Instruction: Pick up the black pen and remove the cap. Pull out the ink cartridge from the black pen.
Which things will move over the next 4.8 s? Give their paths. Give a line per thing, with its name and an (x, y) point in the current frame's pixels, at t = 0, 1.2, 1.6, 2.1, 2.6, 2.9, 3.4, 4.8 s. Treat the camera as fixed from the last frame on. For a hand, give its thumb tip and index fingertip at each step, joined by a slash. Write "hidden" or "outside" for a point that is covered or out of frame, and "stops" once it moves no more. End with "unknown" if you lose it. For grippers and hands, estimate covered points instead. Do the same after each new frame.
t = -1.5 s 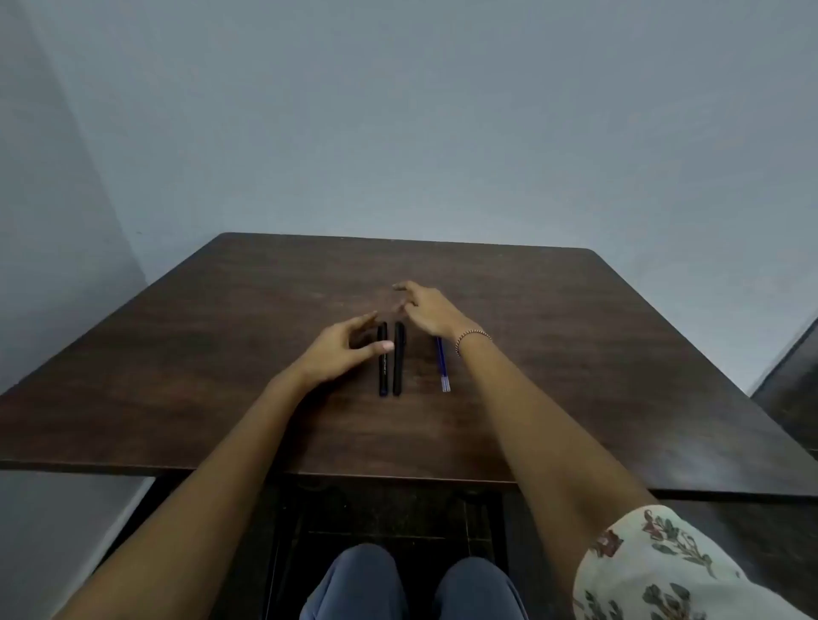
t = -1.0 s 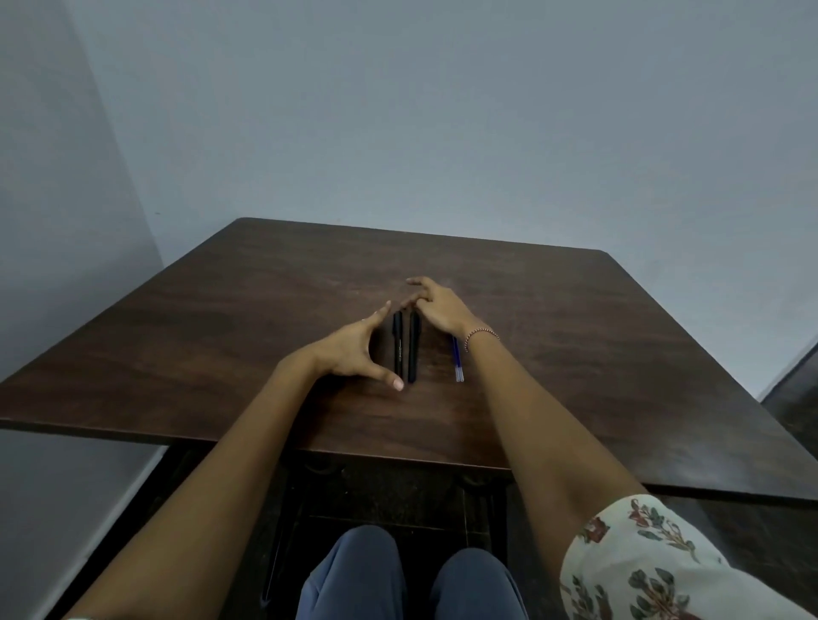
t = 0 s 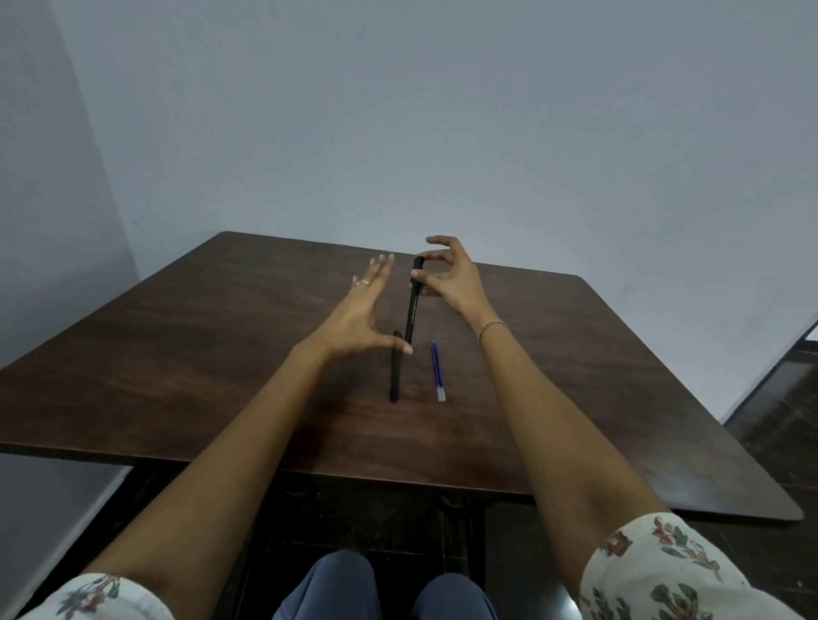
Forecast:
black pen barrel: (413, 309) (421, 290) (417, 278) (410, 282) (397, 273) (395, 271) (410, 280) (427, 295)
black pen cap: (418, 272) (402, 253) (399, 252) (395, 253) (383, 245) (377, 240) (391, 252) (376, 326)
left hand: (418, 352)/(396, 255) (401, 266)/(409, 261) (401, 262)/(410, 255) (396, 265)/(409, 263) (388, 254)/(398, 254) (381, 247)/(392, 249) (392, 254)/(389, 251) (383, 306)/(365, 313)
right hand: (415, 274)/(430, 245) (413, 281)/(412, 274) (413, 282)/(406, 295) (406, 287)/(397, 279) (401, 279)/(392, 277) (398, 278)/(390, 275) (413, 282)/(411, 283) (420, 292)/(422, 288)

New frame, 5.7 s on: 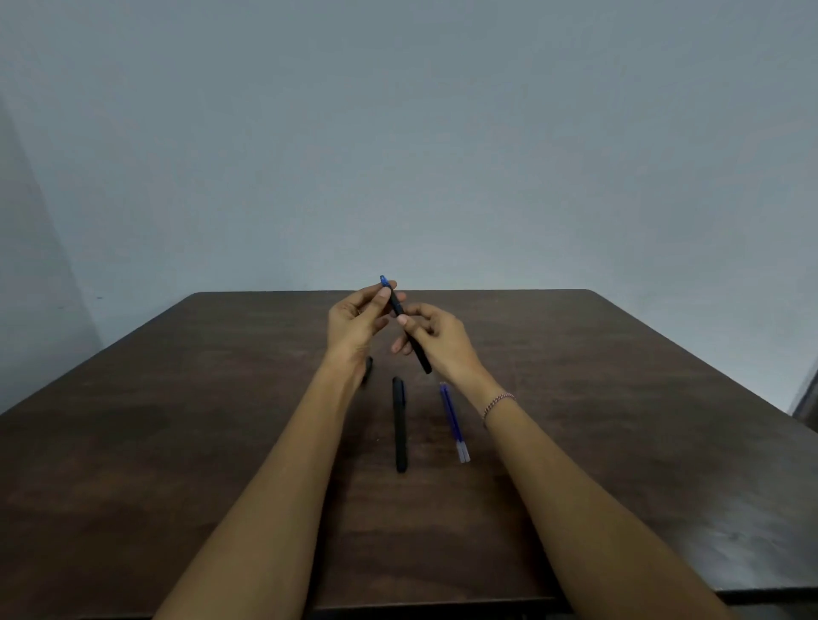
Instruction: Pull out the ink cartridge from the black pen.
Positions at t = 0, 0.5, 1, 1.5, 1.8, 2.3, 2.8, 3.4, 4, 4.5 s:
blue and black pen tip section: (387, 288) (389, 283) (386, 280) (384, 285) (385, 286) (394, 281) (398, 280) (399, 280) (404, 275) (393, 280)
left hand: (387, 294)/(392, 288) (391, 289)/(391, 285) (390, 285)/(387, 283) (390, 289)/(384, 285) (393, 291)/(386, 287) (390, 271)/(395, 270) (397, 292)/(403, 278) (407, 291)/(401, 274) (396, 288)/(401, 277) (396, 285)/(395, 275)
right hand: (399, 319)/(392, 313) (399, 316)/(392, 312) (397, 314)/(390, 312) (395, 318)/(394, 315) (397, 322)/(401, 313) (396, 313)/(404, 304) (400, 313)/(408, 307) (398, 319)/(410, 310) (400, 316)/(406, 304) (396, 318)/(403, 308)

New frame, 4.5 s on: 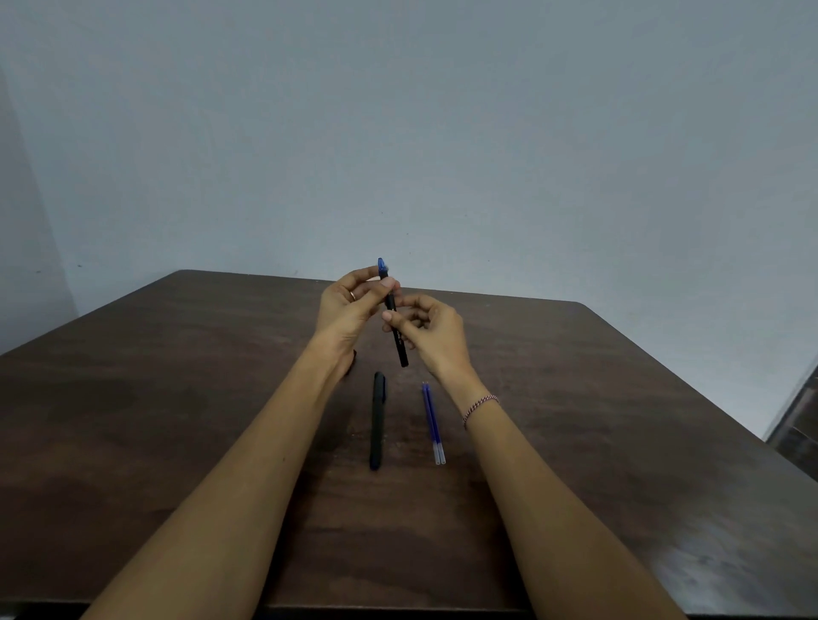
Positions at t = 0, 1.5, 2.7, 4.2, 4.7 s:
blue and black pen tip section: (383, 272) (381, 273) (378, 278) (329, 308) (324, 365)
left hand: (386, 278)/(386, 268) (381, 282)/(385, 269) (382, 280)/(381, 278) (333, 300)/(316, 298) (331, 344)/(309, 346)

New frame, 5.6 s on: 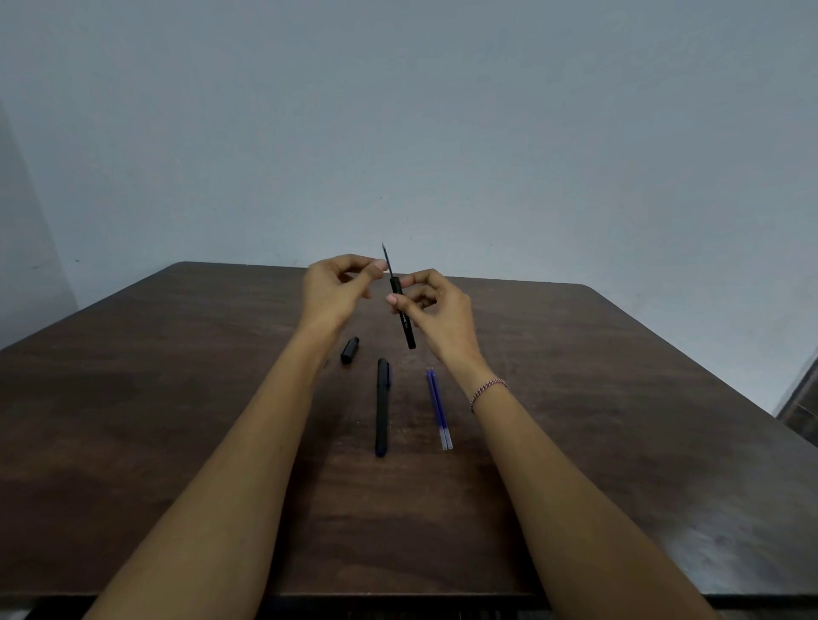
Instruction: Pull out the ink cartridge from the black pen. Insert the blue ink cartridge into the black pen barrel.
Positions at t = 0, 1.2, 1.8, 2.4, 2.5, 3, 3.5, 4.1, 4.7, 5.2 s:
black pen barrel: (403, 313) (406, 325) (405, 311) (417, 302) (420, 301) (421, 301) (421, 309) (396, 299) stops
black ink cartridge: (389, 265) (353, 265) (344, 277) (274, 362) (259, 383) (253, 408) stops
blue ink cartridge: (441, 409) (441, 409) (441, 409) (441, 409) (441, 409) (441, 409) (441, 409) (441, 409) (441, 409) (458, 408)
left hand: (383, 262)/(381, 268) (337, 246)/(337, 248) (321, 257)/(320, 261) (290, 336)/(279, 336) (283, 351)/(272, 349) (286, 363)/(259, 357) (421, 327)/(406, 317) (399, 315)/(386, 303) stops
right hand: (388, 295)/(402, 285) (386, 313)/(393, 303) (400, 315)/(405, 305) (409, 308)/(415, 301) (412, 307)/(418, 300) (412, 307)/(420, 300) (416, 289)/(430, 285) (434, 335)/(447, 344) (433, 370)/(435, 357) (442, 371)/(443, 357)

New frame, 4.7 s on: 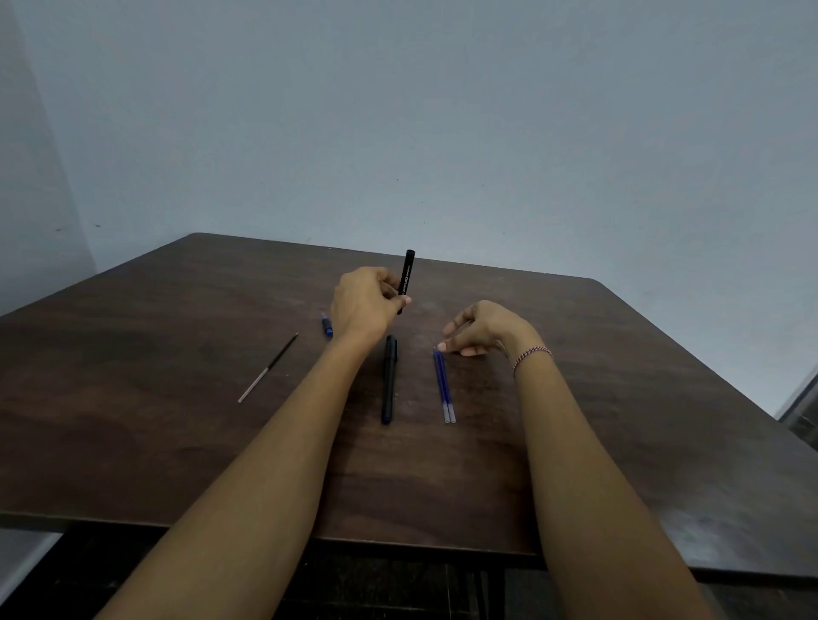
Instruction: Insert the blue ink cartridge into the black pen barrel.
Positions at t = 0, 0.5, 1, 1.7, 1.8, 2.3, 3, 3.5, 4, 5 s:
black pen barrel: (405, 280) (403, 279) (403, 280) (407, 282) (410, 283) (412, 289) (417, 288) (369, 259) (311, 246) (379, 271)
blue and black pen tip section: (327, 327) (327, 327) (327, 327) (327, 327) (327, 327) (327, 327) (327, 327) hidden hidden (458, 274)
blue ink cartridge: (446, 386) (463, 387) (468, 388) (471, 321) (468, 302) (483, 240) (445, 266) (396, 227) (325, 204) (416, 247)
left hand: (409, 296)/(395, 283) (408, 295)/(394, 284) (405, 294)/(393, 282) (409, 297)/(400, 284) (410, 299)/(402, 287) (404, 304)/(401, 291) (400, 296)/(403, 282) (351, 271)/(355, 257) (304, 263)/(303, 254) (364, 278)/(368, 265)
right hand: (440, 350)/(442, 338) (448, 351)/(450, 339) (452, 359)/(473, 366) (477, 292)/(479, 301) (476, 280)/(478, 283) (504, 230)/(511, 238) (443, 262)/(445, 269) (418, 273)/(417, 276) (336, 305)/(347, 300) (456, 275)/(478, 256)

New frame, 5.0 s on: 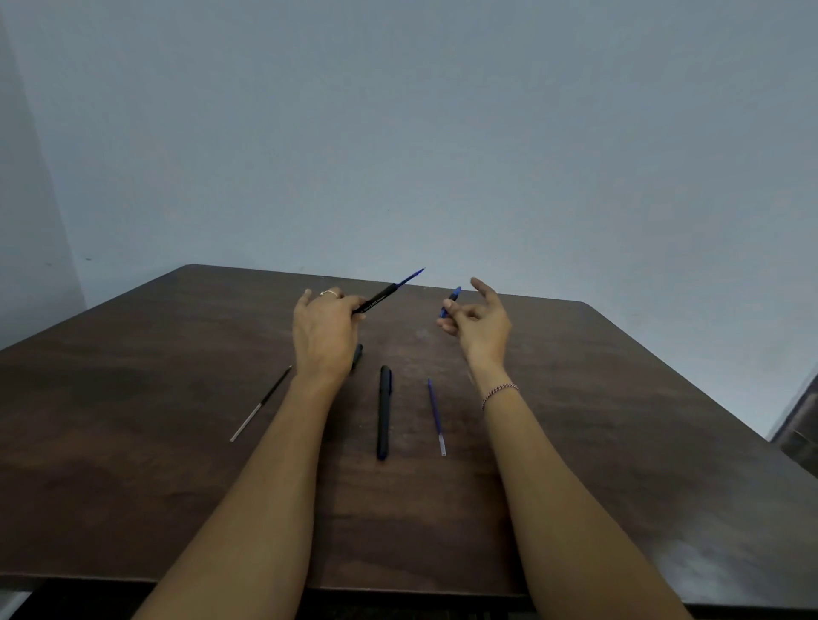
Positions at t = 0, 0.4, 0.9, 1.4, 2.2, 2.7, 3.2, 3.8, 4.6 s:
black pen barrel: (372, 302) (397, 314) (397, 315) (400, 316) (398, 316) (401, 312) (405, 314) (412, 315) (433, 324)
blue and black pen tip section: (450, 303) (481, 282) (473, 285) (465, 286) (464, 284) (468, 282) (473, 290) (455, 294) (467, 281)
blue ink cartridge: (408, 279) (436, 295) (437, 295) (435, 300) (435, 299) (438, 296) (442, 301) hidden hidden
left hand: (357, 308)/(361, 296) (381, 319)/(387, 305) (382, 319)/(388, 303) (384, 319)/(391, 303) (384, 319)/(390, 304) (380, 314)/(395, 299) (382, 316)/(396, 304) (396, 321)/(406, 305) (431, 338)/(428, 323)
right hand: (448, 304)/(469, 284) (481, 281)/(499, 274) (472, 284)/(490, 276) (463, 283)/(481, 275) (466, 283)/(480, 274) (467, 282)/(484, 273) (470, 287)/(488, 281) (453, 291)/(467, 282) (467, 286)/(474, 268)

